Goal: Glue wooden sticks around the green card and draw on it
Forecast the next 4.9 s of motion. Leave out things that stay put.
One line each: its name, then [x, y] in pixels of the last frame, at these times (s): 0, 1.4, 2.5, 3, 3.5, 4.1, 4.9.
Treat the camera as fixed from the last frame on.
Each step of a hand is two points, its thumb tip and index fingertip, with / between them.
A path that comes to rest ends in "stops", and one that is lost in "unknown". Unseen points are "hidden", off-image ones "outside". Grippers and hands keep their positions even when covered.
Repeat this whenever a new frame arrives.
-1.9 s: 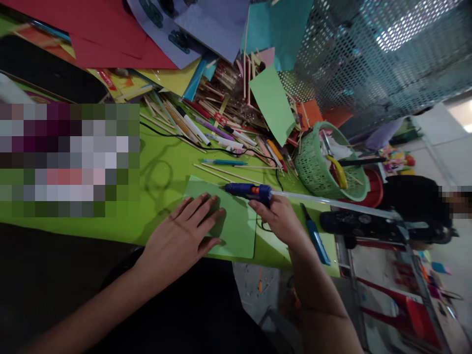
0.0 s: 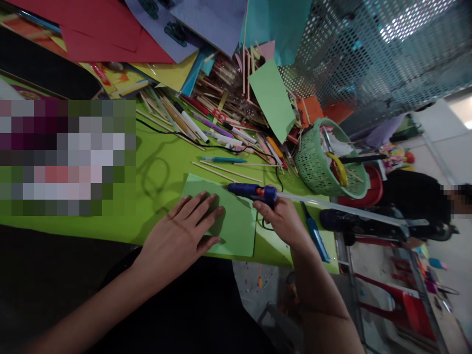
blue hot glue gun: [257, 193] [255, 191] [258, 193] [264, 194] [263, 194] [265, 195] [270, 197]
left hand: [217, 235]/[223, 210] [217, 235]/[223, 210] [231, 243]/[238, 218] stops
right hand: [252, 201]/[254, 202] [251, 200]/[253, 203] [255, 201]/[254, 202] [258, 202]/[257, 203] [259, 202]/[258, 205] [260, 203]/[259, 205] [265, 204]/[265, 209]

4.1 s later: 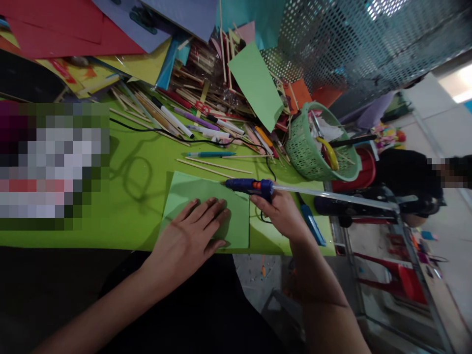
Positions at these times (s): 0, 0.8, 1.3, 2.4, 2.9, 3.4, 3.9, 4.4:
blue hot glue gun: [254, 187] [260, 188] [260, 188] [256, 188] [260, 189] [274, 189] [269, 191] [266, 190]
left hand: [222, 236]/[230, 212] [223, 237]/[229, 212] [223, 236]/[229, 212] [222, 236]/[230, 212] [223, 236]/[229, 213] [225, 235]/[229, 215] [238, 238]/[242, 213] [235, 235]/[241, 213]
right hand: [249, 195]/[250, 197] [255, 196]/[256, 200] [254, 196]/[255, 198] [252, 196]/[253, 197] [256, 196]/[257, 198] [266, 198]/[264, 202] [264, 198]/[260, 201] [261, 197]/[260, 200]

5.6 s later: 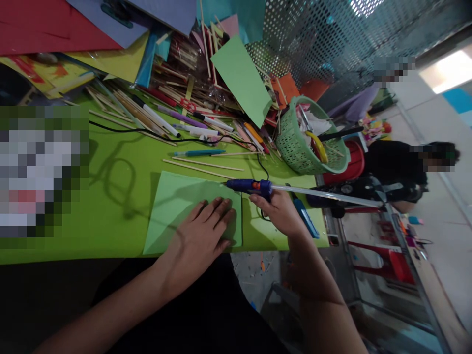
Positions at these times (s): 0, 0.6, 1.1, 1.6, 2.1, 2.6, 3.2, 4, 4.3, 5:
blue hot glue gun: [254, 187] [257, 188] [263, 188] [260, 188] [261, 188] [269, 190] [266, 190] [264, 189] [270, 191] [270, 191]
left hand: [228, 236]/[233, 212] [229, 236]/[234, 211] [230, 233]/[236, 210] [231, 229]/[236, 208] [230, 228]/[236, 207] [229, 227]/[236, 207] stops
right hand: [250, 195]/[250, 196] [252, 194]/[252, 197] [258, 195]/[258, 199] [255, 195]/[255, 197] [256, 194]/[256, 197] [262, 196]/[264, 202] [261, 197]/[263, 202] [260, 196]/[261, 201] [265, 198]/[266, 201] [264, 197]/[265, 201]

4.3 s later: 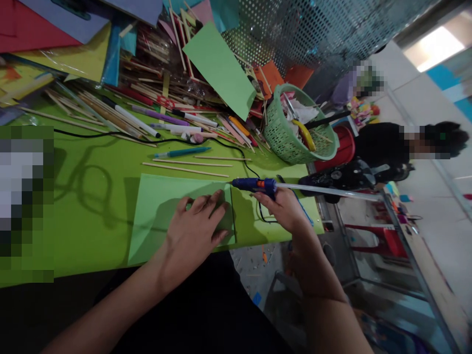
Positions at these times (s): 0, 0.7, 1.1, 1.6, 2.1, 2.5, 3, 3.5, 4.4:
blue hot glue gun: [259, 186] [258, 186] [252, 186] [252, 185] [263, 185] [258, 186] [289, 178] [287, 174] [274, 173]
left hand: [220, 223]/[226, 207] [219, 223]/[226, 206] [219, 224]/[226, 206] [219, 224]/[226, 206] [220, 223]/[227, 206] [220, 223]/[227, 206] [220, 223]/[225, 204] [217, 229]/[224, 209] [174, 235]/[180, 208]
right hand: [254, 193]/[257, 196] [253, 192]/[255, 196] [249, 192]/[251, 197] [248, 192]/[249, 196] [256, 192]/[257, 196] [253, 193]/[255, 198] [282, 185]/[272, 188] [285, 178]/[279, 178] [226, 180]/[220, 182]

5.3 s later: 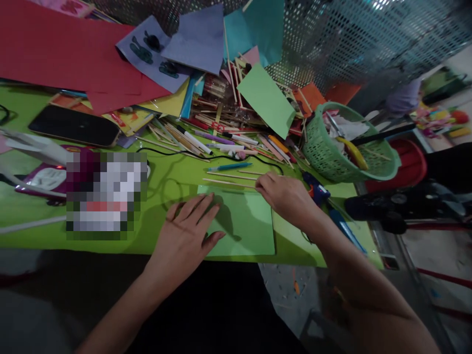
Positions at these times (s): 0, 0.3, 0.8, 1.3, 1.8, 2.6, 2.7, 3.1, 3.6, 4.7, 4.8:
left hand: [220, 228]/[219, 209] [217, 227]/[219, 208] [217, 227]/[219, 208] [216, 222]/[217, 202] [217, 219]/[219, 193] [215, 217]/[220, 189] [215, 217]/[220, 190] [216, 220]/[220, 204] stops
right hand: [261, 186]/[260, 188] [262, 191]/[260, 194] [261, 192]/[258, 195] [260, 190]/[256, 194] [259, 188]/[257, 192] [284, 191]/[278, 191] [282, 193]/[277, 193] [273, 194]/[271, 196] [271, 193]/[270, 196] [271, 191]/[270, 194] [272, 191]/[270, 192]

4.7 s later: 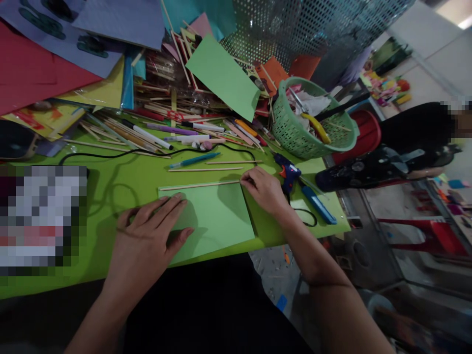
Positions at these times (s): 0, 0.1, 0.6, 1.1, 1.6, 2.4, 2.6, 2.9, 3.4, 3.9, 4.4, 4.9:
green card: [206, 216] [206, 216] [206, 216] [206, 216] [206, 216] [206, 216] [206, 216] [212, 218] [210, 220] [211, 223] [207, 224] [210, 229]
thin wooden stick: [202, 185] [203, 185] [201, 185] [201, 184] [202, 184] [207, 187] [207, 187] [205, 187] [193, 195] [187, 201] [174, 215] [175, 232]
left hand: [186, 225]/[187, 203] [185, 227]/[187, 203] [197, 226]/[198, 194] [199, 220]/[197, 190] [196, 219]/[197, 189] [166, 217]/[173, 207] [173, 229]/[180, 216] [184, 242]/[188, 222] [187, 258]/[190, 236] [213, 261]/[215, 233] [219, 262]/[222, 237] [174, 206]/[176, 194]
right hand: [243, 180]/[242, 183] [244, 180]/[242, 181] [231, 198]/[220, 187] [228, 197]/[219, 185] [227, 197]/[218, 183] [263, 177]/[255, 174] [261, 179]/[254, 175] [263, 180]/[255, 177] [262, 179]/[254, 175] [242, 174]/[230, 169] [234, 167]/[225, 164] [229, 165]/[222, 166]

